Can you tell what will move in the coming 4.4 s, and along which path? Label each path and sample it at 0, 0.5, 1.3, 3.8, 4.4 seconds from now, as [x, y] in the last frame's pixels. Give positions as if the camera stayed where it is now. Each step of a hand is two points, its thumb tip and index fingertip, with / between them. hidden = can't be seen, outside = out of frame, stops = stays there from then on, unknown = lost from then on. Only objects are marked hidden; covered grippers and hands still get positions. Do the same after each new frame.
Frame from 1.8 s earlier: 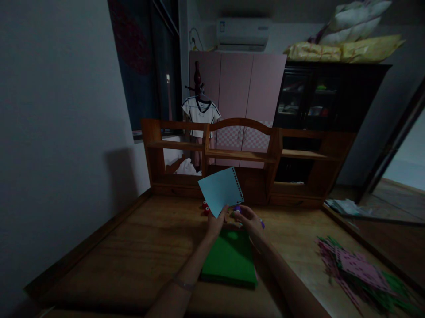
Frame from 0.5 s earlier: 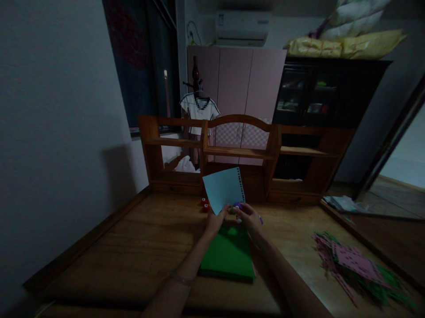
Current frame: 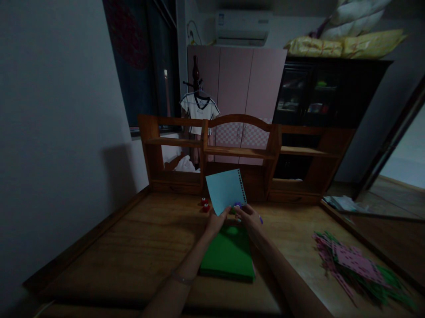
light blue sheet of paper with punched edge: [226, 190] [226, 191] [228, 192] [216, 188] [226, 192]
left hand: [230, 207]/[227, 205] [229, 207]/[227, 205] [230, 208]/[228, 206] [221, 202]/[224, 209] [228, 204]/[231, 212]

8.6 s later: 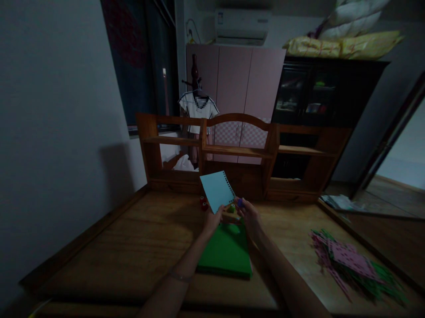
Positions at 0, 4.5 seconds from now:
right hand: [244, 202]/[240, 200] [233, 209]/[233, 209]

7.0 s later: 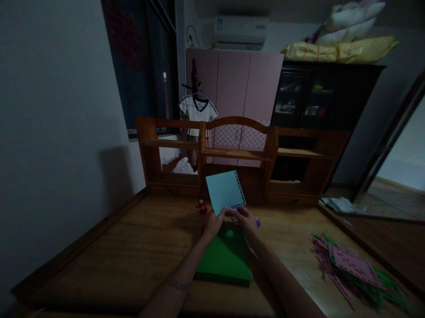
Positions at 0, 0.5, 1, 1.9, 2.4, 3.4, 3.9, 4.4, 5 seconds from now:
light blue sheet of paper with punched edge: [226, 191] [217, 188] [217, 189] [216, 189] [216, 190] [215, 190] [213, 190] [212, 189] [206, 189]
small purple craft punch: [236, 209] [234, 211] [240, 209] [232, 213] [236, 209] [236, 207] [231, 216] [227, 220] [223, 224]
right hand: [233, 211]/[233, 210] [237, 206]/[233, 209] [244, 204]/[237, 208] [235, 208]/[231, 213] [233, 211]/[235, 205] [233, 212]/[236, 204] [226, 217]/[227, 215] [223, 224]/[222, 215] [221, 230]/[219, 224]

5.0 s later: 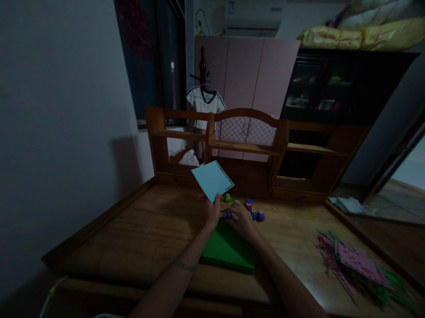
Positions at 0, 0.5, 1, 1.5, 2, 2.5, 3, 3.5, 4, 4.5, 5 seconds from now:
light blue sheet of paper with punched edge: [212, 180] [212, 180] [222, 180] [226, 182] [230, 185] [225, 181] [229, 181] [232, 181] [233, 182] stops
small purple craft punch: [228, 215] [230, 210] [241, 202] stops
left hand: [219, 194]/[222, 199] [219, 194]/[222, 199] [224, 196]/[225, 199] [230, 199]/[228, 203] [233, 202]/[234, 207] [228, 198]/[230, 203] [229, 198]/[230, 204] [231, 199]/[231, 202] [232, 200]/[231, 205] [233, 201]/[233, 202] [233, 201]/[234, 202]
right hand: [226, 221]/[224, 214] [229, 212]/[230, 207] [238, 203]/[240, 199] [236, 205]/[236, 201] [238, 205]/[239, 204] [240, 203]/[242, 194] [235, 208]/[237, 200] [238, 207]/[238, 201] [239, 203]/[239, 201] stops

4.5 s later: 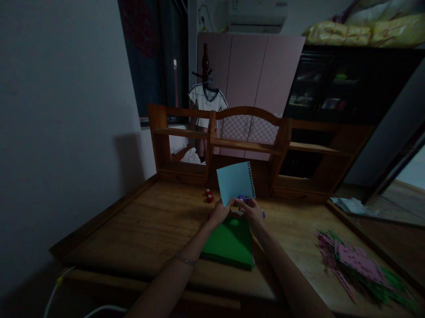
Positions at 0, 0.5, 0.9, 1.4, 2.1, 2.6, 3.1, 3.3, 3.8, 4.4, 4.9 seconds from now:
light blue sheet of paper with punched edge: [236, 182] [236, 183] [236, 183] [236, 183] [237, 184] [238, 184] [236, 184] [236, 184] [228, 179] [230, 181] [236, 178]
right hand: [240, 201]/[241, 200] [240, 200]/[240, 201] [240, 200]/[240, 200] [240, 201]/[240, 201] [239, 201]/[239, 202] [240, 201]/[241, 203] [241, 201]/[243, 205] [241, 201]/[241, 204] [239, 201]/[237, 200] [247, 197]/[243, 195] [249, 195]/[246, 193]

